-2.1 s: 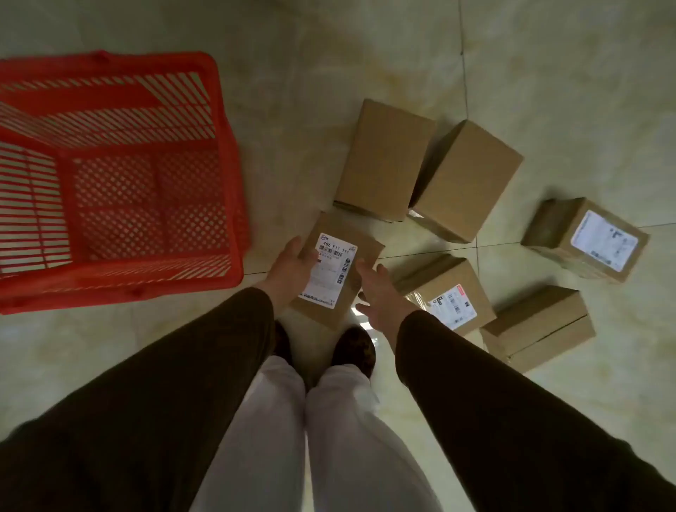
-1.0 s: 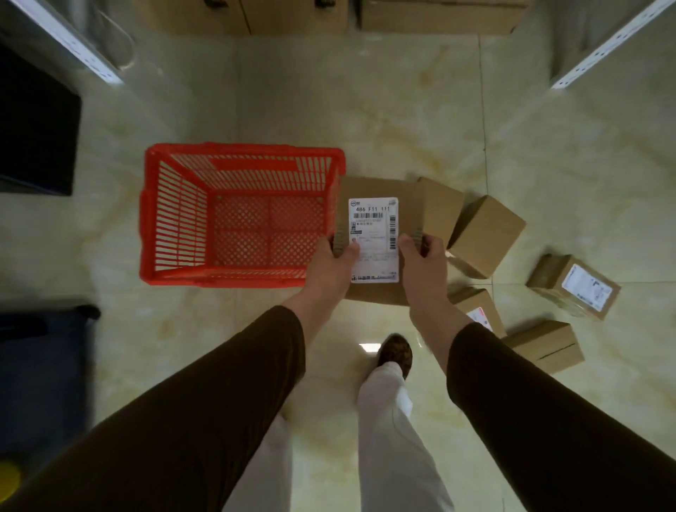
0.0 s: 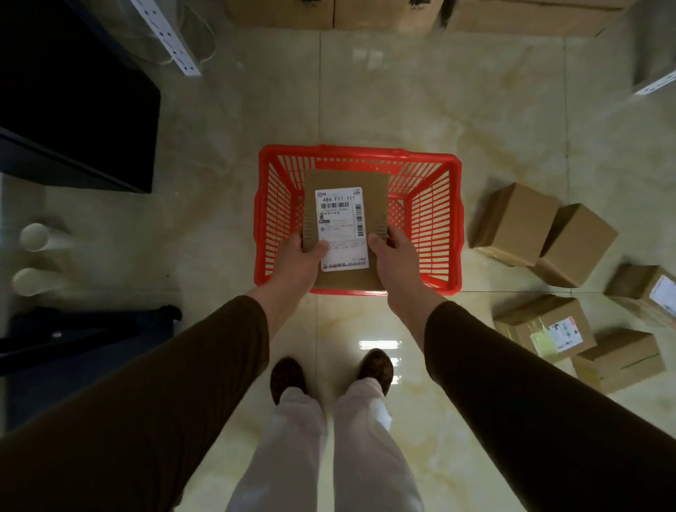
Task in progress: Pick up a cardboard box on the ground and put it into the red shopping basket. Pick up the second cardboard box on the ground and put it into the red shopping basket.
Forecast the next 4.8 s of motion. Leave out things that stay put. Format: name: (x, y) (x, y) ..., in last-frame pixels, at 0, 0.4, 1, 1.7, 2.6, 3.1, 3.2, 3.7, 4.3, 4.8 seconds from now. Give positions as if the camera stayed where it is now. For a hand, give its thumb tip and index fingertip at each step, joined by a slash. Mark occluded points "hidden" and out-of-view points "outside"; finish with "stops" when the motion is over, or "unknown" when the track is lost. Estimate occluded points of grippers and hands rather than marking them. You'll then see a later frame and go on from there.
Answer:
cardboard box with white shipping label: (345, 229) (328, 214) (316, 223) (332, 226) (323, 223) (313, 219) stops
left hand: (324, 241)/(321, 226) (307, 226)/(295, 210) (299, 241)/(284, 220) (304, 226)/(307, 206) (310, 205)/(313, 180) (304, 220)/(308, 189) (307, 220)/(308, 189) (378, 240)/(376, 221) (503, 287)/(498, 273) (548, 261)/(536, 245)
right hand: (372, 234)/(371, 223) (347, 224)/(354, 216) (333, 232)/(338, 224) (349, 212)/(371, 211) (354, 237)/(354, 244) (339, 239)/(333, 248) (343, 239)/(337, 247) (441, 252)/(453, 242) (583, 298)/(587, 287) (603, 263)/(589, 259)

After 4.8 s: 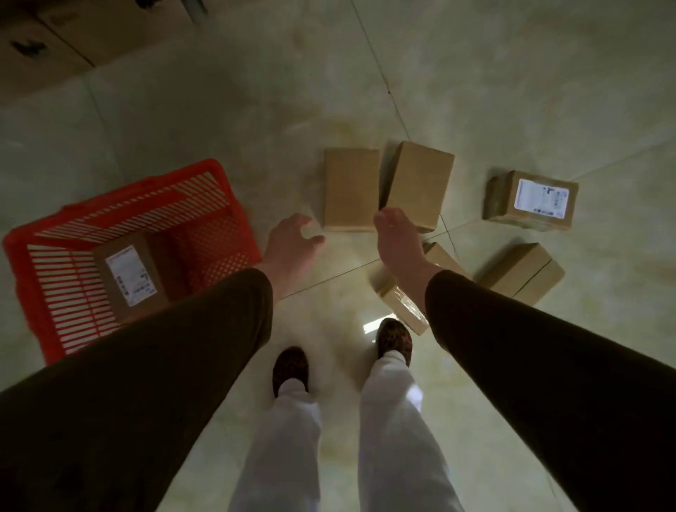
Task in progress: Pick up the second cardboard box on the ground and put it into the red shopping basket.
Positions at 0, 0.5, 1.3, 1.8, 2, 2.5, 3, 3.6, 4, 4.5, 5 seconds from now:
plain brown cardboard box: (352, 189) (352, 186) (350, 175) (284, 183) (237, 218) (157, 260) (144, 271) (175, 258) (193, 251) stops
left hand: (322, 236)/(313, 221) (340, 194)/(325, 183) (335, 194)/(317, 178) (251, 217)/(224, 191) (192, 253)/(165, 228) (100, 296)/(89, 278) (77, 289)/(72, 266) (118, 250)/(110, 226) (142, 244)/(145, 216) (155, 246)/(158, 219) (156, 248)/(152, 212)
right hand: (378, 214)/(379, 210) (384, 180)/(377, 179) (376, 174)/(369, 171) (306, 180)/(314, 167) (246, 212)/(260, 204) (135, 253)/(182, 211) (133, 264)/(167, 247) (190, 261)/(210, 269) (196, 265)/(239, 253) (214, 275)/(234, 274) (208, 283)/(218, 283)

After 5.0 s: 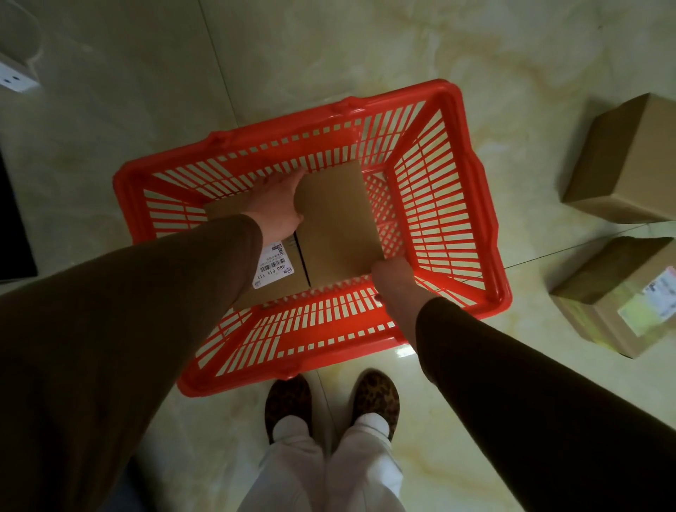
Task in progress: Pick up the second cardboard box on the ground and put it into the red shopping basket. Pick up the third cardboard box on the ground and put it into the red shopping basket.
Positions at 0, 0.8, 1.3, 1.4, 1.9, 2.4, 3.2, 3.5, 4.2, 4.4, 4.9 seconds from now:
plain brown cardboard box: (338, 224) (326, 218) stops
narrow cardboard box with center seam: outside outside outside outside outside outside outside outside outside outside (630, 269)
left hand: (302, 214)/(300, 162) (490, 268)/(466, 203) outside outside outside outside outside outside outside outside (606, 307)/(568, 278)
right hand: (367, 269)/(372, 270) (606, 295)/(596, 267) outside outside outside outside outside outside outside outside outside

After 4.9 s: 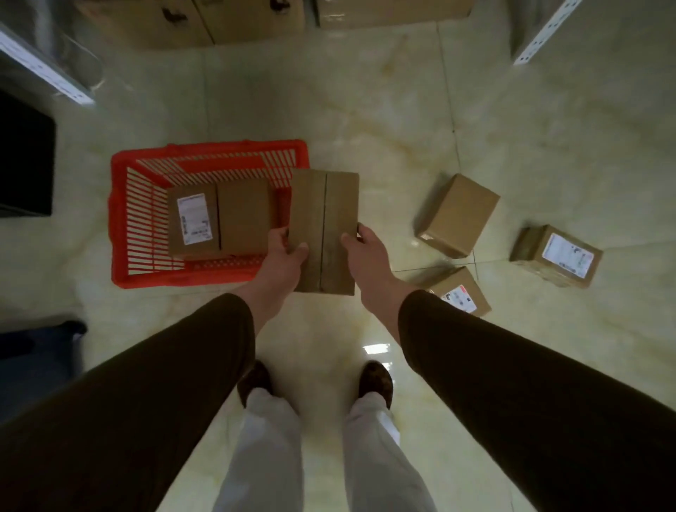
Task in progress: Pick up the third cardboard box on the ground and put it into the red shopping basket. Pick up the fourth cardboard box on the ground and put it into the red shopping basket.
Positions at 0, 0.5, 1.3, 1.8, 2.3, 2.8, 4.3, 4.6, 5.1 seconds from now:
narrow cardboard box with center seam: (323, 231) (246, 218) (259, 199) (275, 206) (279, 206) stops
left hand: (301, 242)/(293, 230) (224, 225)/(217, 215) (262, 203)/(243, 195) (278, 229)/(261, 201) (279, 228)/(267, 204) (272, 220)/(273, 200) (453, 242)/(438, 229) (458, 227)/(442, 214) (441, 223)/(437, 210)
right hand: (346, 233)/(348, 223) (257, 217)/(270, 210) (264, 190)/(281, 198) (292, 212)/(290, 210) (275, 209)/(289, 206) (279, 219)/(279, 209) (488, 255)/(493, 245) (496, 234)/(501, 228) (470, 235)/(470, 230)

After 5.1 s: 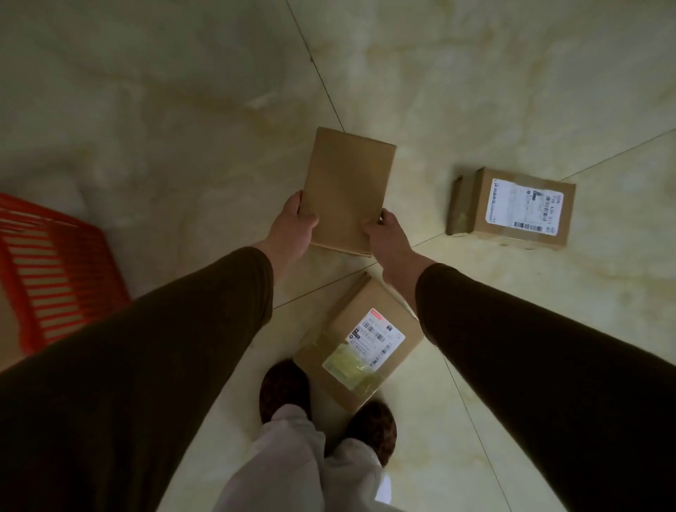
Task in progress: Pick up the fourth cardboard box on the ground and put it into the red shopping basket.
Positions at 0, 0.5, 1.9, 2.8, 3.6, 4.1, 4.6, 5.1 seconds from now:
plain brown cardboard box with side label: (348, 191) (299, 171) outside outside outside outside outside outside
left hand: (315, 219)/(309, 198) (251, 228)/(234, 192) outside outside outside outside outside outside
right hand: (368, 224)/(371, 213) (344, 220)/(346, 190) outside outside outside outside outside outside

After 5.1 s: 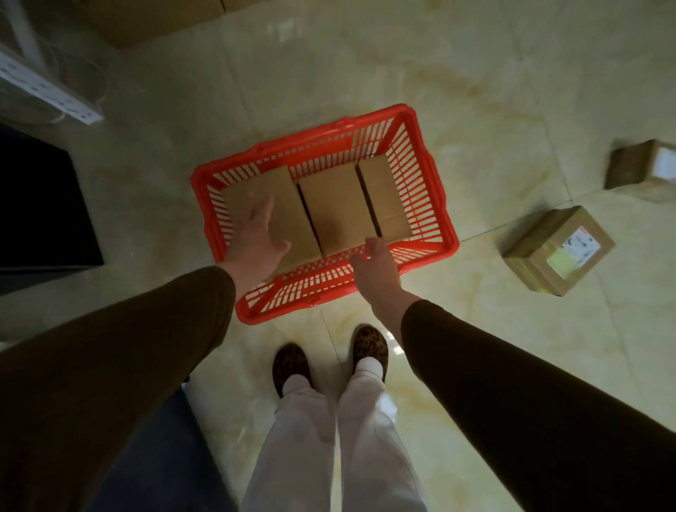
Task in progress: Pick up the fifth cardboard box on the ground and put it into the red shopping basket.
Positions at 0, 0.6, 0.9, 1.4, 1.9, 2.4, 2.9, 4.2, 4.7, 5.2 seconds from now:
cardboard box with label and yellow tape: (564, 251) (564, 251) (564, 251) (564, 251) (569, 252) (564, 244) (603, 188) (368, 210) (350, 199) (362, 188)
left hand: (288, 241)/(269, 192) (503, 281)/(485, 241) (587, 296)/(569, 255) (620, 275)/(589, 243) (589, 241)/(570, 225) (580, 244)/(576, 236) (624, 204)/(610, 179) (332, 208)/(334, 198) (318, 170)/(283, 158) (341, 164)/(338, 125)
right hand: (355, 253)/(367, 239) (565, 311)/(569, 293) (637, 315)/(638, 300) (651, 288)/(648, 279) (614, 268)/(612, 270) (602, 257)/(595, 252) outside/(667, 184) (400, 178)/(428, 143) (393, 205)/(414, 213) (395, 201)/(432, 196)

